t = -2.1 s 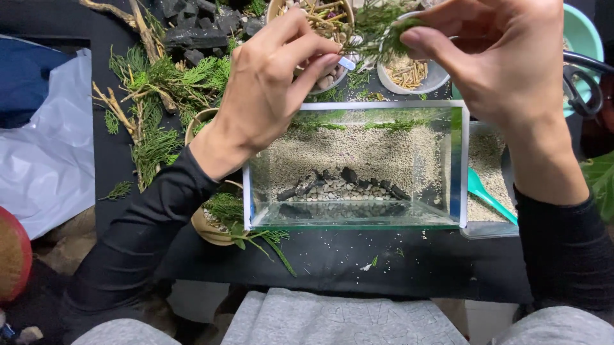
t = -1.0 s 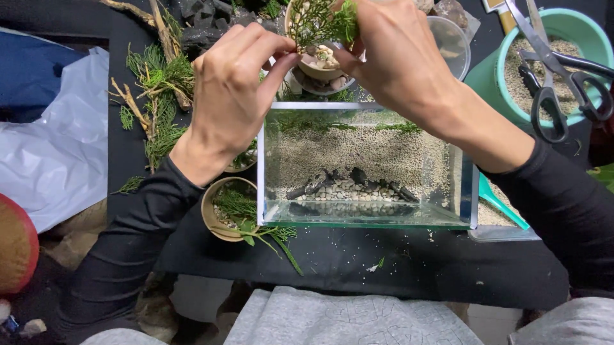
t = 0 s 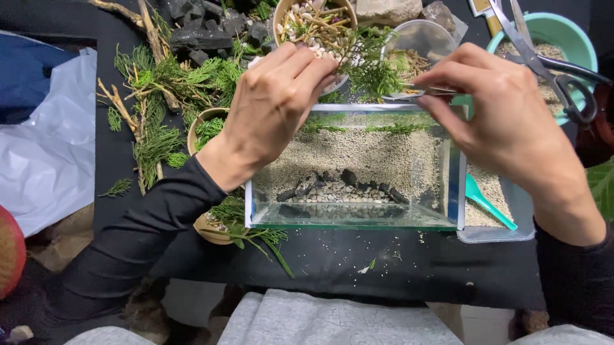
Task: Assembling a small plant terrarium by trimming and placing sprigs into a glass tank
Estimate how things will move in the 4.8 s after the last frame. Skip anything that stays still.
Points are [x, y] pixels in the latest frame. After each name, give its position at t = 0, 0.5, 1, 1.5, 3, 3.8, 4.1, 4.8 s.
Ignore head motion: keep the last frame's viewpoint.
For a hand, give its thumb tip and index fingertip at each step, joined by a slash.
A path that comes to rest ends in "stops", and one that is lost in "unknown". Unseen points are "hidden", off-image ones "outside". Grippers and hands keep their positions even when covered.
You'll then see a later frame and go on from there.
green conifer sprig: [369, 65] [370, 59] [370, 60] [373, 58] [396, 73] [399, 65] [408, 63] [403, 89]
left hand: [334, 74]/[329, 64] [328, 74]/[330, 62] [326, 75]/[329, 65] [328, 77]/[330, 65] [338, 84]/[339, 74] [335, 85]/[346, 71] [346, 93]/[350, 69] [355, 105]/[349, 96]
right hand: [418, 101]/[416, 84] [386, 95]/[404, 92] [385, 90]/[401, 93] [379, 91]/[388, 84] [430, 101]/[439, 108] [411, 94]/[433, 107] [422, 95]/[444, 109] [414, 119]/[425, 121]

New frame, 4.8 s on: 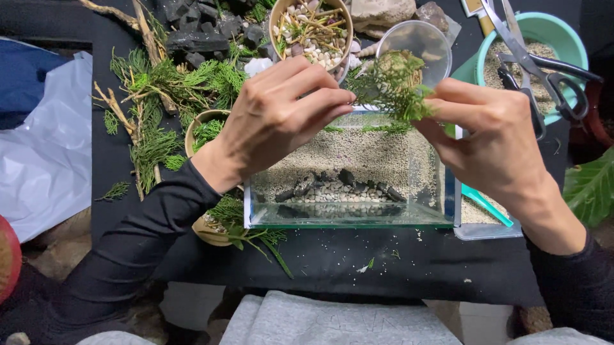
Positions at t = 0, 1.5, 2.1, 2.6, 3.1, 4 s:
green conifer sprig: [398, 90] [381, 61] [371, 72] [386, 81] [393, 131] [392, 133]
curved metal tweezers: hidden [413, 114] [392, 101] [408, 108] [414, 152] [424, 171]
left hand: [351, 106]/[346, 97] [341, 97]/[340, 84] [342, 98]/[327, 99] [360, 134]/[348, 85] [370, 145]/[384, 118] [360, 119]/[347, 147]
right hand: [409, 119]/[421, 121] [399, 122]/[398, 103] [391, 112]/[388, 94] [414, 123]/[406, 104] [424, 158]/[412, 148] [482, 206]/[449, 187]

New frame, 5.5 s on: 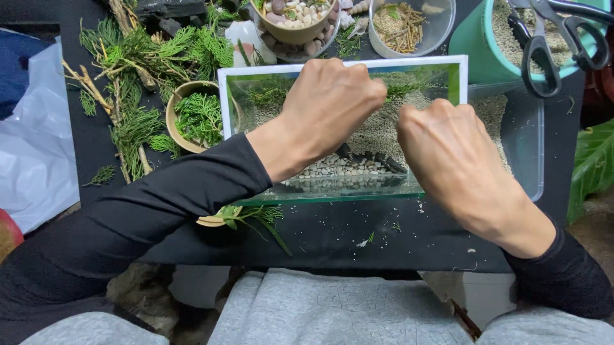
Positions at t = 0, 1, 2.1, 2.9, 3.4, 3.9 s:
green conifer sprig: [395, 90] [396, 89] [395, 90] [387, 91] stops
left hand: [368, 76]/[347, 105] [374, 84]/[348, 106] [365, 80]/[345, 105] [369, 86]/[352, 108] [338, 108]/[329, 117] [338, 95]/[341, 103]
right hand: [427, 123]/[422, 133] [425, 118]/[420, 138] [407, 119]/[406, 134] [402, 116]/[399, 115] [402, 116]/[401, 132] [413, 123]/[407, 136]

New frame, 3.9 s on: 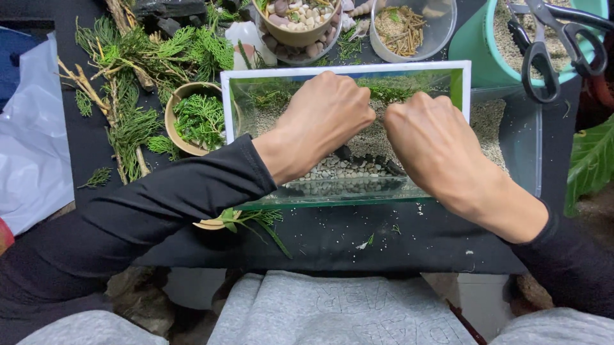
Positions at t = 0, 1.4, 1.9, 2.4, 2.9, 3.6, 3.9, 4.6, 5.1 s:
left hand: [340, 97]/[342, 105] [342, 102]/[326, 126] [341, 102]/[328, 127] [342, 101]/[327, 127] [341, 99]/[327, 127] [344, 104]/[330, 127] [342, 102]/[327, 128] stops
right hand: [414, 126]/[408, 139] [425, 118]/[422, 138] [418, 119]/[416, 140] [417, 119]/[415, 139] [438, 123]/[426, 135] [439, 119]/[425, 130] [444, 124]/[423, 132] [428, 116]/[421, 130] [424, 108]/[419, 129]

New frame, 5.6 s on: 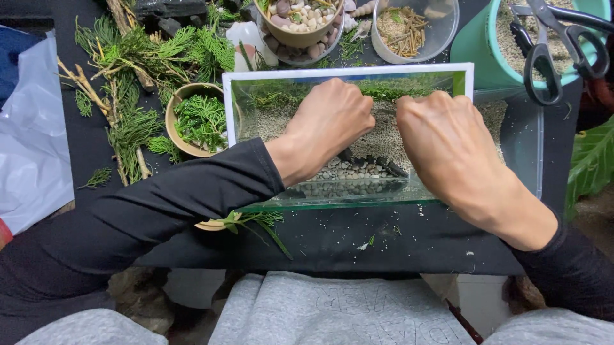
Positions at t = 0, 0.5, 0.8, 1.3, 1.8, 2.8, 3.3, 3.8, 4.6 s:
left hand: [341, 104]/[327, 130] [346, 109]/[328, 131] [354, 112]/[333, 132] [351, 105]/[330, 128] [344, 104]/[323, 128] [351, 111]/[332, 117] [354, 102]/[331, 125] [354, 100]/[333, 122] [366, 100]/[339, 126]
right hand: [435, 118]/[425, 132] [434, 122]/[418, 131] [445, 124]/[428, 134] [457, 131]/[443, 136] [468, 130]/[448, 139] [443, 126]/[441, 141] [442, 128]/[438, 144] [429, 125]/[442, 145] [427, 122]/[432, 145]

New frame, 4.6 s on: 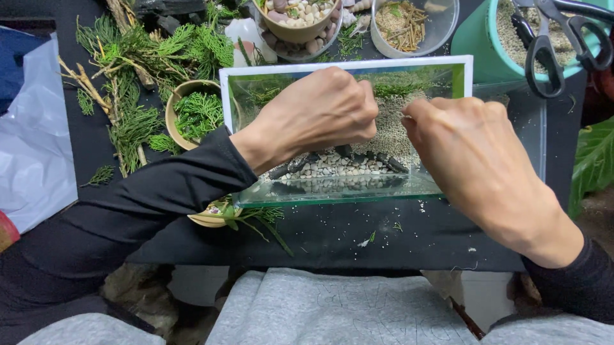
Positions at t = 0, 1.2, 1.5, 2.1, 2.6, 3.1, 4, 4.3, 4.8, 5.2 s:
right hand: [425, 115]/[430, 138] [423, 106]/[419, 123] [422, 109]/[417, 124] [419, 110]/[416, 125] [424, 111]/[422, 125] [421, 110]/[421, 127] [419, 105]/[419, 127] [417, 110]/[415, 127] [434, 118]/[421, 125] [426, 116]/[415, 123]

